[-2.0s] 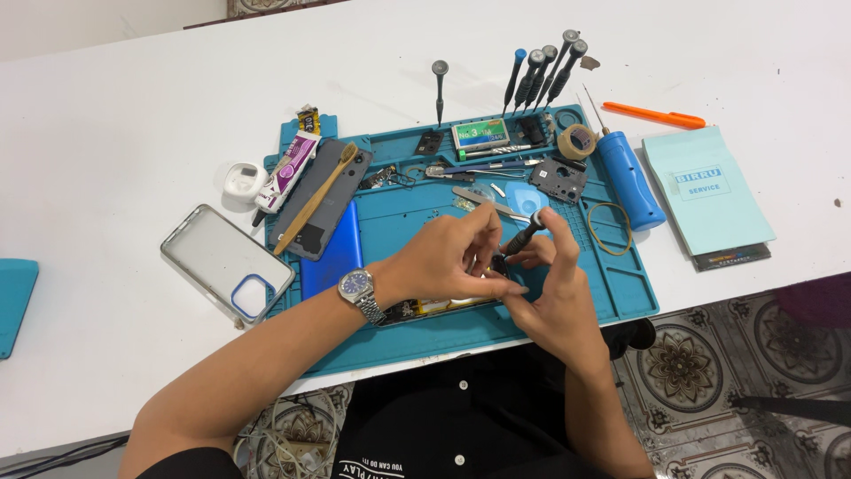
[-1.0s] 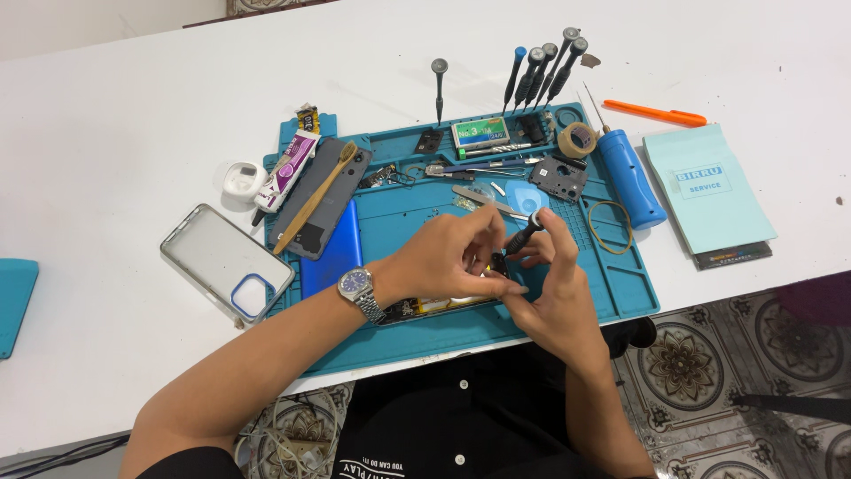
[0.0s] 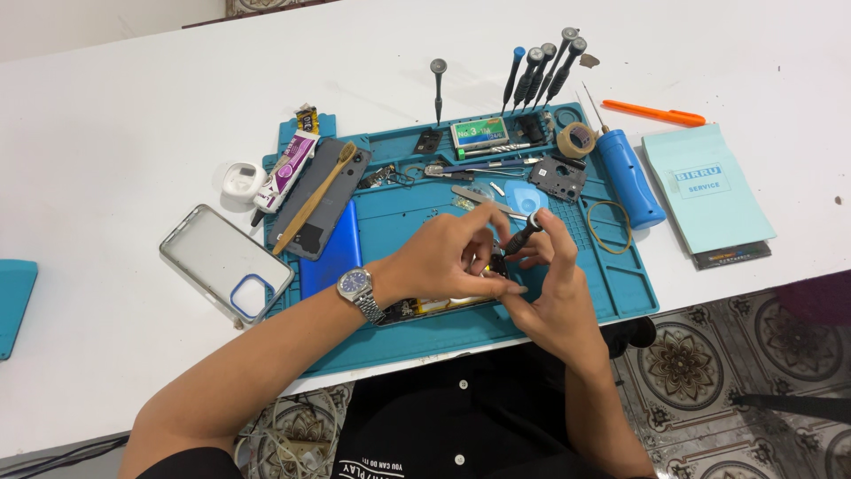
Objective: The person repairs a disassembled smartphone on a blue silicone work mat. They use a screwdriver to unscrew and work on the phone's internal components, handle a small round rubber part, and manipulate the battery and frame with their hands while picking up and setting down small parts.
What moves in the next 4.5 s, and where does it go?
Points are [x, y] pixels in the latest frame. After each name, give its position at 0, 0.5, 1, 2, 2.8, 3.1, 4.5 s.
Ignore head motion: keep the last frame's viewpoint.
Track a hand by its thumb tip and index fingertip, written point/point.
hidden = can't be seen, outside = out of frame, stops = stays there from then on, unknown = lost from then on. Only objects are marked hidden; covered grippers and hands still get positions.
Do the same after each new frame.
black precision screwdriver: [519, 238] [518, 238] [517, 237] [516, 240] [534, 238] [555, 234] [564, 236]
left hand: [510, 294]/[500, 245] [508, 293]/[501, 243] [507, 292]/[517, 230] [509, 305]/[475, 263] [504, 324]/[466, 273] [507, 281]/[498, 265] [489, 264]/[487, 259]
right hand: [498, 282]/[545, 211] [499, 279]/[544, 211] [500, 278]/[543, 211] [495, 283]/[539, 216] [520, 253]/[565, 215] [539, 246]/[592, 213] [545, 248]/[603, 215]

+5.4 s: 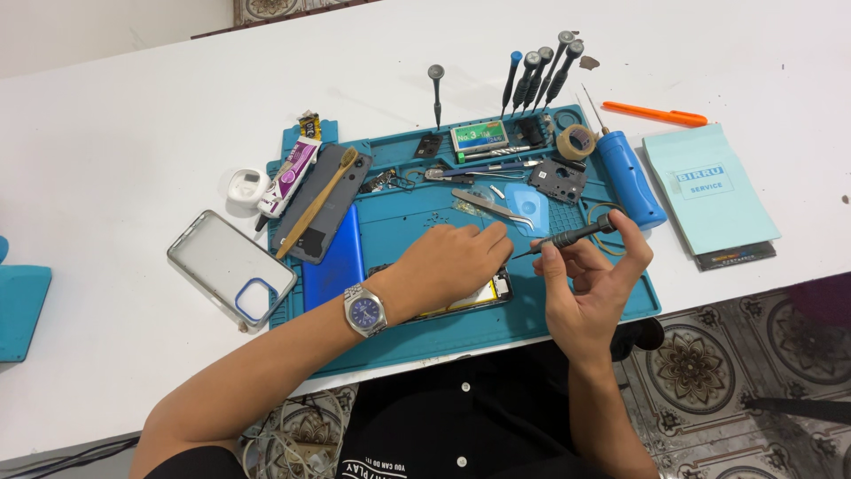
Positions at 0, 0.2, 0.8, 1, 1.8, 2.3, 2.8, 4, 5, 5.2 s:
black precision screwdriver: [569, 237] [568, 238] [558, 237] [552, 237] [516, 244] [516, 239] [515, 245] [517, 241] stops
left hand: [487, 260]/[488, 255] [488, 260]/[488, 255] [467, 225]/[470, 216] [460, 225]/[464, 214] [507, 232]/[502, 227] [515, 262]/[491, 251] [524, 303]/[506, 246] [521, 303]/[486, 259] [519, 300]/[504, 238] [518, 301]/[511, 230]
right hand: [547, 250]/[606, 215] [548, 250]/[607, 214] [542, 250]/[595, 213] [536, 251]/[587, 213] [514, 262]/[540, 223] [506, 265]/[529, 221] [501, 266]/[537, 224] [502, 270]/[544, 218] [504, 269]/[551, 211] [503, 270]/[548, 212]

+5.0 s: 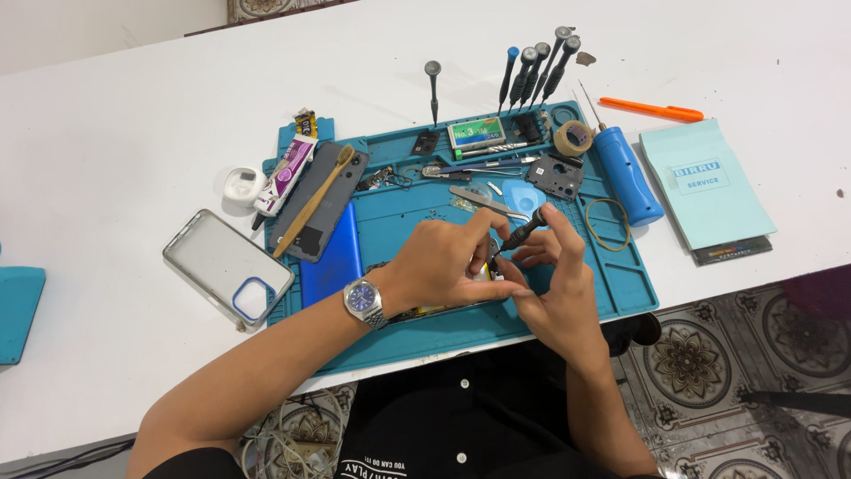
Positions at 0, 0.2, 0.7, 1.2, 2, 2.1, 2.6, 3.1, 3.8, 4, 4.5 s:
black precision screwdriver: [519, 236] [516, 236] [513, 238] [513, 238] [513, 239] [512, 239] [511, 240] [511, 240] [530, 231] [538, 229] [550, 227]
left hand: [517, 297]/[502, 235] [516, 298]/[509, 227] [517, 297]/[493, 245] [515, 296]/[505, 229] [516, 297]/[499, 237] [516, 297]/[502, 239] [517, 298]/[499, 242] [517, 299]/[488, 248] [504, 288]/[484, 259] [501, 273]/[491, 252] [499, 266]/[485, 255]
right hand: [502, 266]/[548, 207] [501, 267]/[546, 208] [500, 268]/[537, 213] [499, 266]/[537, 212] [499, 266]/[537, 213] [499, 266]/[537, 213] [500, 266]/[536, 216] [498, 267]/[536, 213] [519, 249]/[560, 206] [526, 243]/[573, 205] [546, 237]/[577, 209]

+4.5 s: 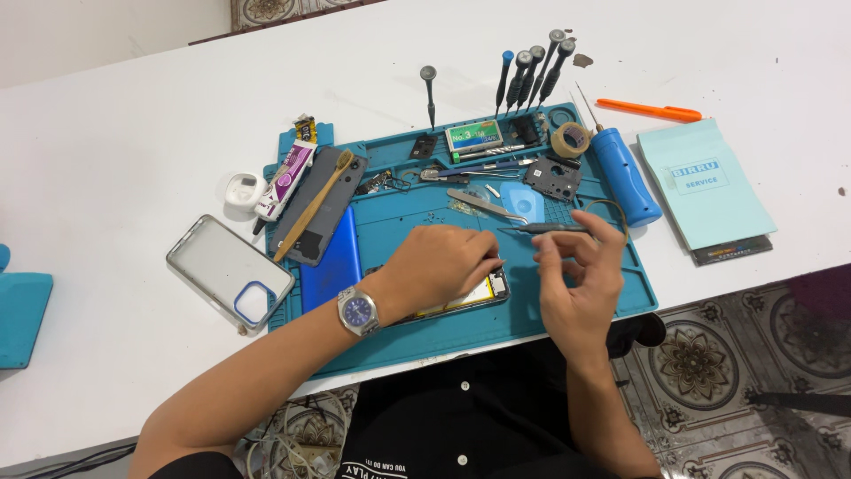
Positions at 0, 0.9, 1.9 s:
black precision screwdriver: [549, 229] [566, 237] [574, 237]
left hand: [499, 268]/[485, 257] [507, 269]/[487, 251] [506, 321]/[489, 250]
right hand: [545, 239]/[576, 210] [566, 248]/[575, 232] [555, 240]/[581, 215]

